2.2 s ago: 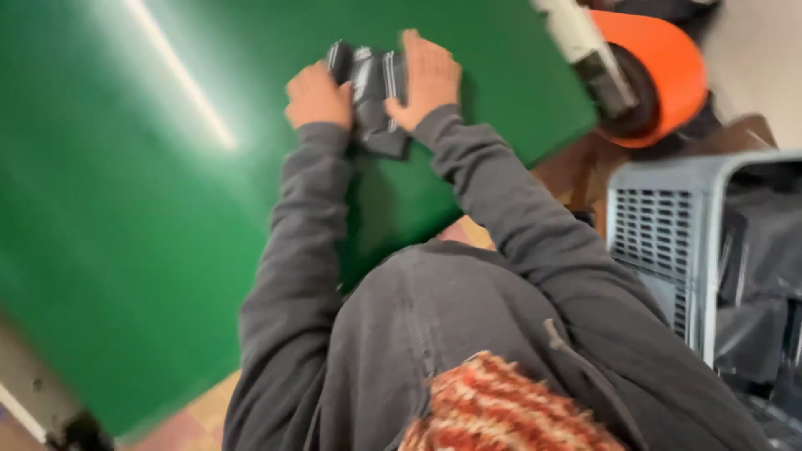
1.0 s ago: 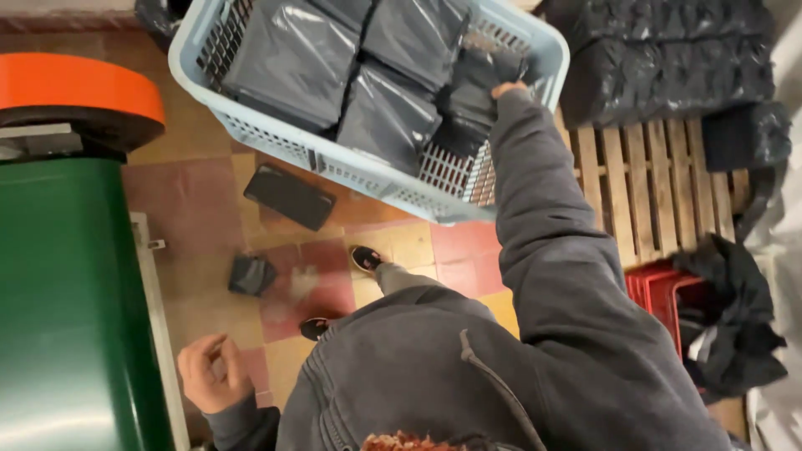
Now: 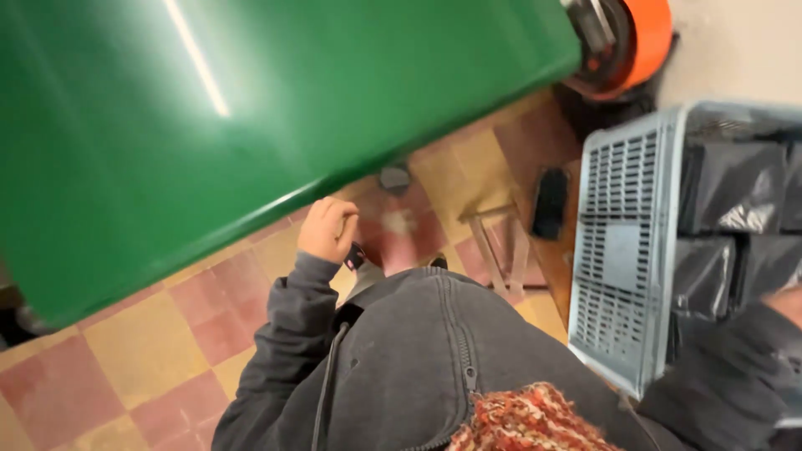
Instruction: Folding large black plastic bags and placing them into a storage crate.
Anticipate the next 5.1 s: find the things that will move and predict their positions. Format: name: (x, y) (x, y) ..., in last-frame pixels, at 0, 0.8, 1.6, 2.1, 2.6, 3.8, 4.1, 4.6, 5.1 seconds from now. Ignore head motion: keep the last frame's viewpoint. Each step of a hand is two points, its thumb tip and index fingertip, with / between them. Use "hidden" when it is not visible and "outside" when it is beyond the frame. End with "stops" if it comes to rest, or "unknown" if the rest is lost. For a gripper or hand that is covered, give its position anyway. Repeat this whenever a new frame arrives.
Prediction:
black plastic bag: hidden outside (382, 3) (363, 42) (375, 45) (389, 62) (405, 65) (415, 57) (407, 41)
black plastic bag: hidden (115, 36) (115, 36) (115, 36) (115, 36) (115, 36) (115, 36) (115, 36) (35, 138)
left hand: (353, 215)/(352, 210) (364, 191)/(359, 181) (376, 119)/(369, 106) (276, 21)/(267, 18) outside (359, 118)/(354, 113) (357, 44)/(366, 74) (359, 59)/(333, 49) (214, 204)/(179, 189)
right hand: (778, 256)/(795, 245) (486, 64)/(503, 49) (486, 5)/outside outside outside (391, 109)/(376, 78) (425, 99)/(425, 94) (439, 58)/(451, 46) (219, 204)/(178, 173)

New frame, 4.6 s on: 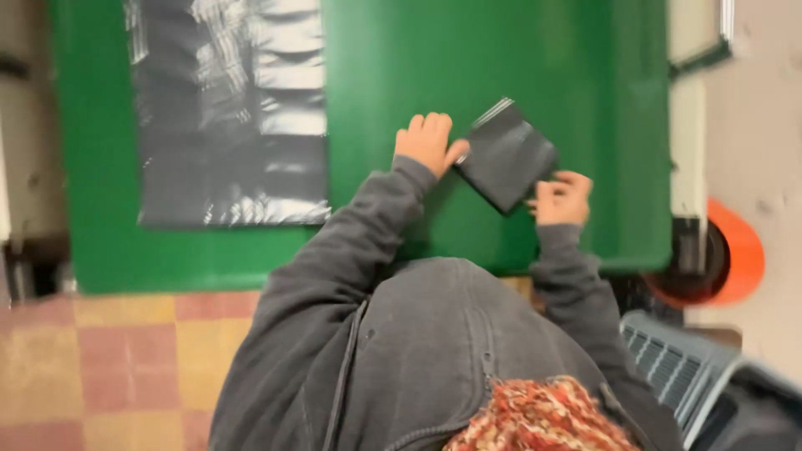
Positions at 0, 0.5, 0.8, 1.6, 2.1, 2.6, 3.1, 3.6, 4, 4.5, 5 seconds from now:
black plastic bag: (505, 155) (504, 137) (504, 137) (504, 137) (504, 137) (504, 137) (504, 137) (504, 137) (504, 137) (522, 148) (532, 197)
black plastic bag: (232, 100) (158, 90) (174, 90) (273, 102) (258, 82) (249, 100) (299, 131) (334, 113) (501, 138) (540, 144) (562, 202)
left hand: (466, 147)/(445, 125) (250, 211)/(223, 182) (214, 218)/(196, 192) (169, 26)/(161, 24) (204, 65)/(239, 82) (199, 146)/(155, 106) (271, 144)/(283, 154) (308, 97)/(283, 86) (473, 122)/(462, 112) (533, 122)/(516, 112) (555, 185)/(565, 169)
right hand: (542, 183)/(557, 177) (256, 216)/(232, 168) (262, 193)/(250, 177) (300, 7)/outside (289, 11)/outside (329, 124)/(317, 111) (314, 194)/(292, 181) (356, 133)/(352, 136) (526, 146)/(559, 139) (570, 153)/(600, 146) (584, 192)/(640, 161)

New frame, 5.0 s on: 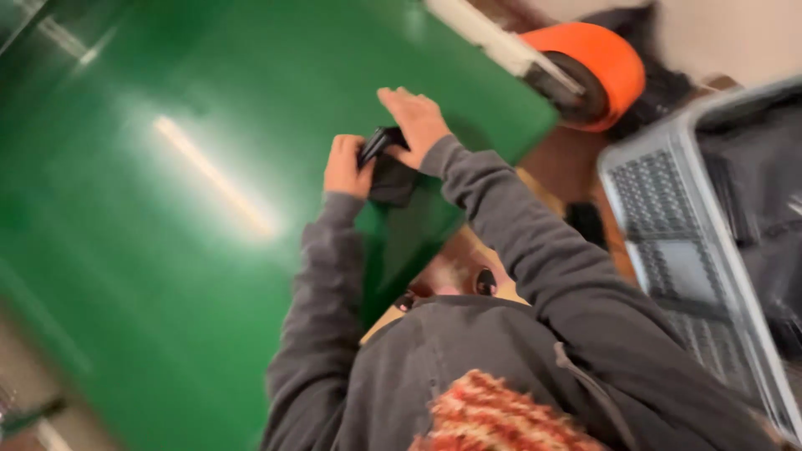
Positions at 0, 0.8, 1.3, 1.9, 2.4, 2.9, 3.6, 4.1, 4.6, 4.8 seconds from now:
black plastic bag: (391, 165) (749, 300) (722, 236) hidden hidden hidden hidden hidden hidden hidden
black plastic bag: (387, 165) (763, 299) (728, 234) hidden hidden hidden hidden hidden hidden hidden
black plastic bag: hidden hidden hidden (229, 134) (229, 134) (259, 177) (290, 159) (280, 157) (302, 177) (306, 180)
left hand: (371, 159)/(361, 143) (496, 202)/(493, 203) (408, 221)/(407, 216) (380, 227)/(368, 215) (402, 251)/(365, 216) (384, 248)/(371, 233) (221, 168)/(209, 168) (275, 167)/(248, 165) (234, 224)/(264, 193) (327, 238)/(290, 220)
right hand: (387, 146)/(382, 90) outside (727, 243)/(757, 227) (612, 102)/(619, 86) (435, 131)/(454, 92) (433, 117)/(442, 99) (322, 26)/(328, 62) (298, 92)/(284, 66) (384, 151)/(369, 150) (387, 156)/(371, 153)

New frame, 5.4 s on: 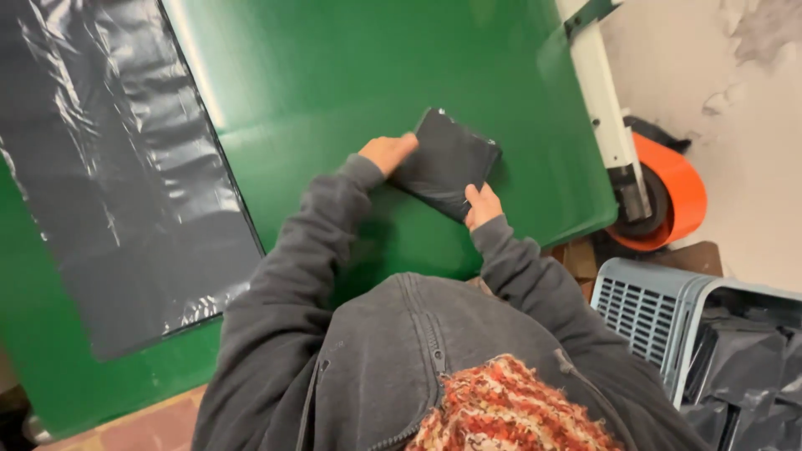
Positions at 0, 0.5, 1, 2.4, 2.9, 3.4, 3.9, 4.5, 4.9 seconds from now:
black plastic bag: (446, 163) (413, 156) (413, 156) (413, 156) (413, 156) (413, 156) (413, 156) (475, 147) (459, 152)
black plastic bag: (119, 169) (119, 169) (53, 177) (154, 139) (118, 165) (158, 198) (248, 182) (466, 150) (465, 151)
left hand: (416, 139)/(409, 158) (304, 202)/(269, 171) (220, 266)/(196, 247) (39, 96)/(3, 88) (13, 179)/(86, 155) (187, 278)/(182, 271) (218, 175)/(204, 175) (434, 123)/(423, 116) (436, 126)/(422, 123)
right hand: (470, 190)/(465, 183) (400, 183)/(405, 157) (205, 263)/(181, 226) (188, 69)/(187, 40) (209, 160)/(186, 158) (215, 258)/(177, 238) (294, 189)/(290, 189) (488, 146)/(520, 135) (482, 149)/(513, 133)

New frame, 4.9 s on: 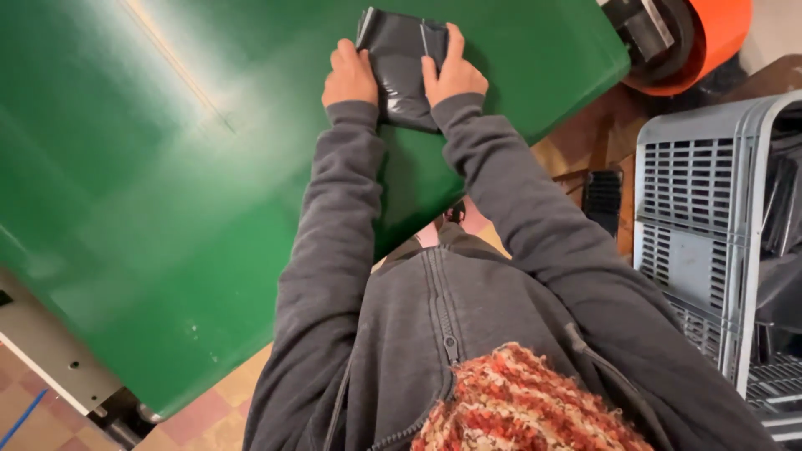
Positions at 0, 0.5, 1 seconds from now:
black plastic bag: (409, 71) (465, 170) outside
black plastic bag: (402, 69) (463, 168) outside
left hand: (367, 54)/(351, 57) (456, 163)/(460, 145) (572, 276)/(584, 254)
right hand: (426, 58)/(452, 23) (468, 159)/(478, 97) outside

